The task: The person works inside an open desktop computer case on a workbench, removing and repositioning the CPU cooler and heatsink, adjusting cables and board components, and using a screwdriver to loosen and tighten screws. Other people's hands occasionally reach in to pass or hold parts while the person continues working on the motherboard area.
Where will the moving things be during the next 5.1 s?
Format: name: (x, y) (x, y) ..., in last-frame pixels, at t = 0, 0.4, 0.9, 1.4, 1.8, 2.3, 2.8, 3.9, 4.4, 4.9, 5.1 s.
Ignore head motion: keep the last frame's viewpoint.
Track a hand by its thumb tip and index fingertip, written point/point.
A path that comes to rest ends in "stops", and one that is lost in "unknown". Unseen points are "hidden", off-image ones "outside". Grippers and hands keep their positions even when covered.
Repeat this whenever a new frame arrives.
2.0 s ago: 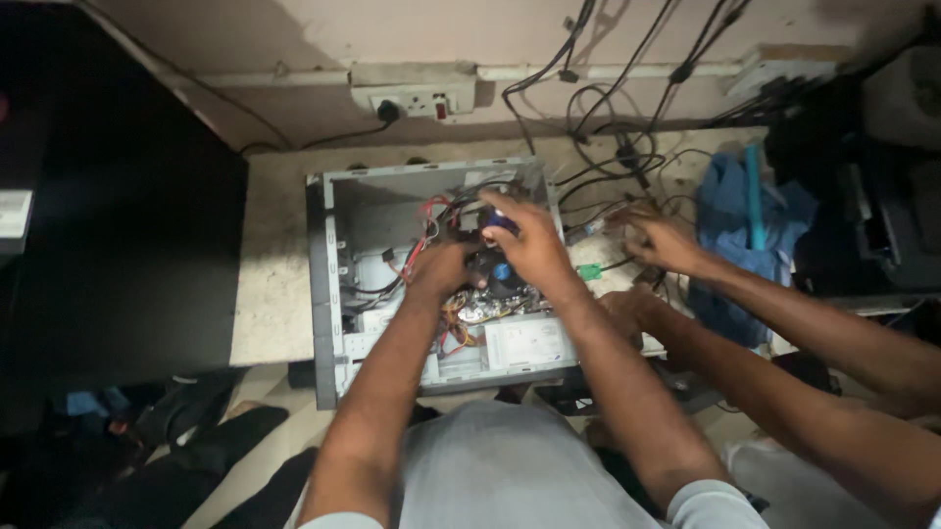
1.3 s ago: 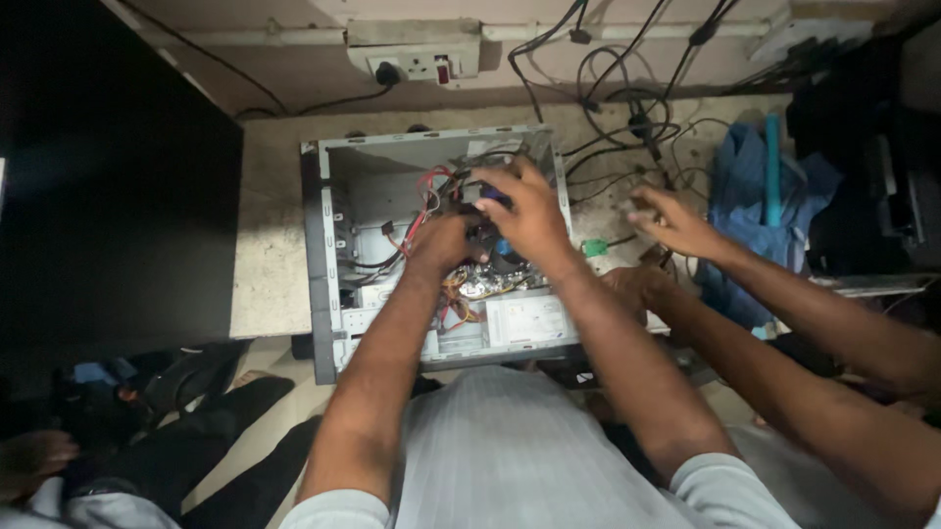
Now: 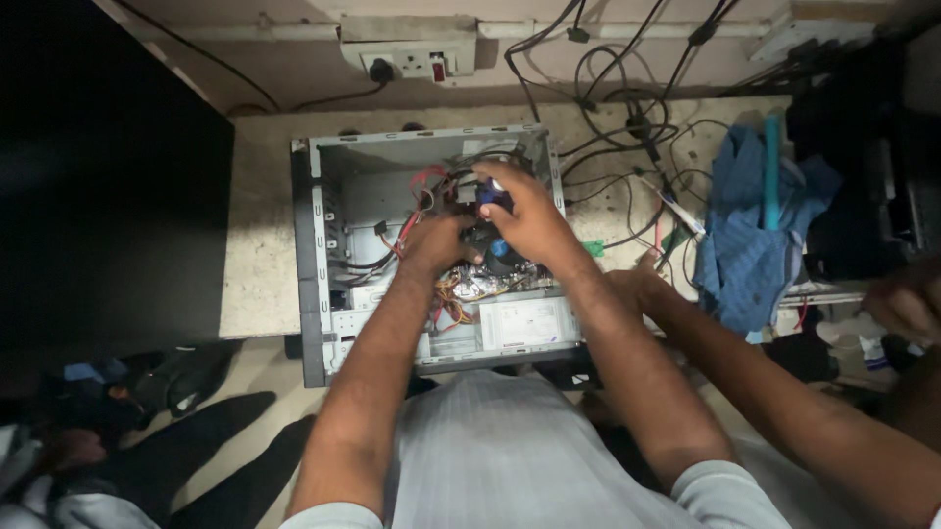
screwdriver with blue and red handle: (493, 195) (483, 201) (481, 204) (471, 201) (484, 197) (480, 203) (481, 205) (491, 199) (507, 189) (556, 197) (557, 196)
right hand: (484, 211)/(477, 167) (471, 212)/(472, 170) (470, 212)/(453, 188) (482, 200)/(497, 178) (487, 210)/(489, 195) (474, 219)/(466, 193) (483, 199)/(495, 179) (490, 197)/(500, 178) (499, 199)/(508, 182) (551, 201)/(559, 181) (551, 201)/(559, 184)

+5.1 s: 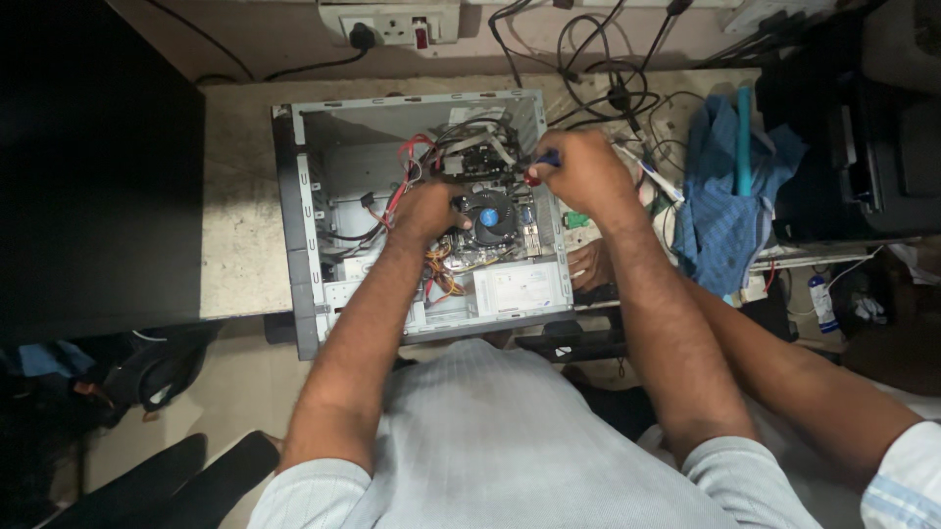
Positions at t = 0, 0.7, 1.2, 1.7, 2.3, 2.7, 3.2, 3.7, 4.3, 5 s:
screwdriver with blue and red handle: (540, 168) (521, 171) (514, 155) (516, 159) (522, 165) (524, 169) (511, 157) (518, 171) (523, 167) (519, 153)
left hand: (465, 228)/(469, 192) (465, 227)/(468, 189) (528, 182)/(520, 148) (537, 180)/(541, 157) (534, 176)/(537, 149) (533, 175)/(545, 148) (525, 175)/(527, 161) (481, 248)/(485, 184) (490, 253)/(485, 191) (492, 247)/(487, 190)
right hand: (534, 172)/(541, 155) (522, 185)/(512, 165) (518, 154)/(533, 141) (511, 172)/(506, 155) (518, 169)/(512, 158) (519, 174)/(514, 164) (506, 159)/(521, 146) (512, 164)/(527, 141) (512, 175)/(514, 140) (512, 167)/(512, 125)

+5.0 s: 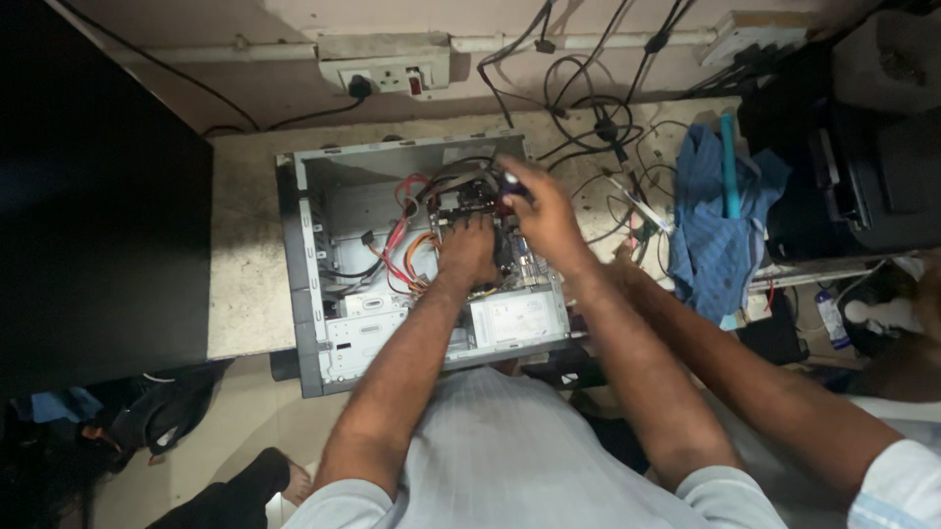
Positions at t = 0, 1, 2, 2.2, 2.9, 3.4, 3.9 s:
screwdriver with blue and red handle: (512, 188) (518, 188) (541, 228) (544, 249) (527, 259) (523, 259) (526, 249)
left hand: (491, 277)/(484, 222) (515, 198)/(518, 200) (488, 273)/(498, 225) (484, 281)/(501, 225) (485, 282)/(503, 234) (526, 271)/(540, 251) (535, 267)/(546, 249)
right hand: (505, 201)/(503, 162) (509, 194)/(519, 173) (535, 226)/(549, 216) (542, 248)/(554, 234) (524, 261)/(533, 241) (529, 261)/(520, 242) (529, 261)/(517, 233)

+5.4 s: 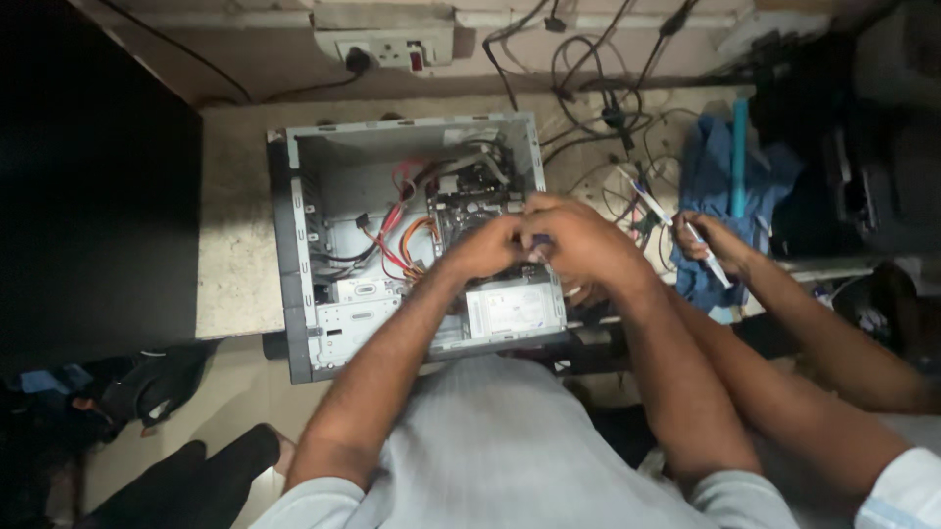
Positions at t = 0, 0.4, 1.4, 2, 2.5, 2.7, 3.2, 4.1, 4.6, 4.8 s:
screwdriver with blue and red handle: (540, 242) (533, 245) (530, 245) (530, 233) (534, 243) (530, 238) (524, 238) (510, 256) (490, 256) (474, 261)
left hand: (541, 258)/(537, 251) (534, 256)/(541, 239) (539, 255)/(545, 237) (536, 253)/(537, 226) (543, 257)/(544, 241) (529, 256)/(517, 237) (525, 265)/(532, 220) (456, 241)/(472, 206) stops
right hand: (531, 251)/(514, 229) (525, 252)/(516, 230) (535, 238)/(554, 211) (534, 242)/(519, 212) (535, 255)/(519, 240) (532, 242)/(546, 221) (527, 247)/(525, 229) (506, 266)/(508, 244) (487, 267)/(492, 246) (473, 268)/(466, 247)

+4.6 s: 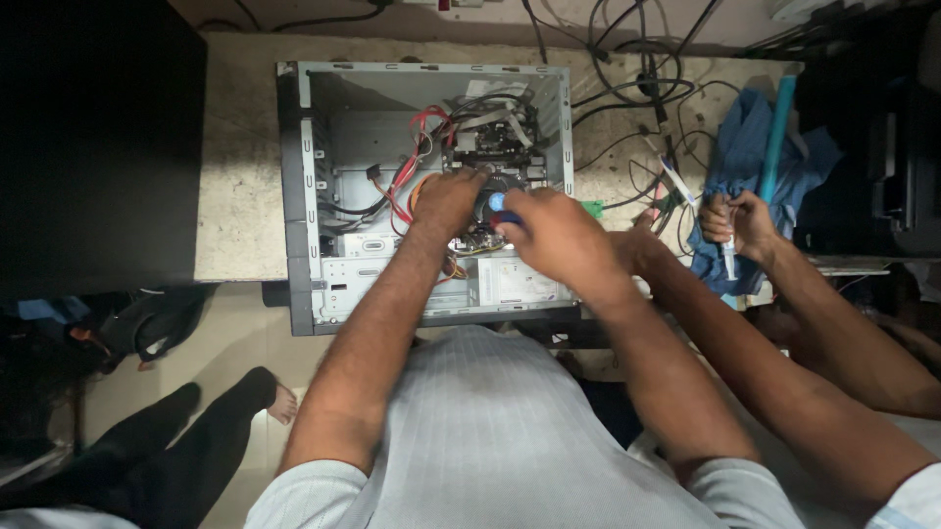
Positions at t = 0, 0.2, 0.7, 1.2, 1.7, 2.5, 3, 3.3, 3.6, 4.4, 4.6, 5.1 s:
screwdriver with blue and red handle: (507, 220) (490, 224) (492, 226) (494, 228) (496, 230) hidden hidden (496, 205) (493, 222) (491, 214) (497, 221) (500, 230)
left hand: (467, 211)/(486, 171) (473, 207)/(485, 170) (475, 205)/(483, 179) (471, 228)/(475, 201) (489, 232)/(494, 186) (476, 227)/(479, 200) (485, 228)/(499, 187) (483, 226)/(493, 180) (483, 233)/(497, 193) (485, 209)/(495, 189) (489, 209)/(493, 198) (494, 209)/(495, 191)
right hand: (502, 231)/(510, 210) (488, 231)/(484, 208) (468, 232)/(489, 220) (484, 223)/(494, 202) (489, 243)/(491, 212) (476, 242)/(470, 221) (493, 230)/(508, 206) (492, 226)/(504, 201) (492, 229)/(480, 205) (490, 229)/(502, 204) (499, 234)/(502, 213) (498, 241)/(490, 220)

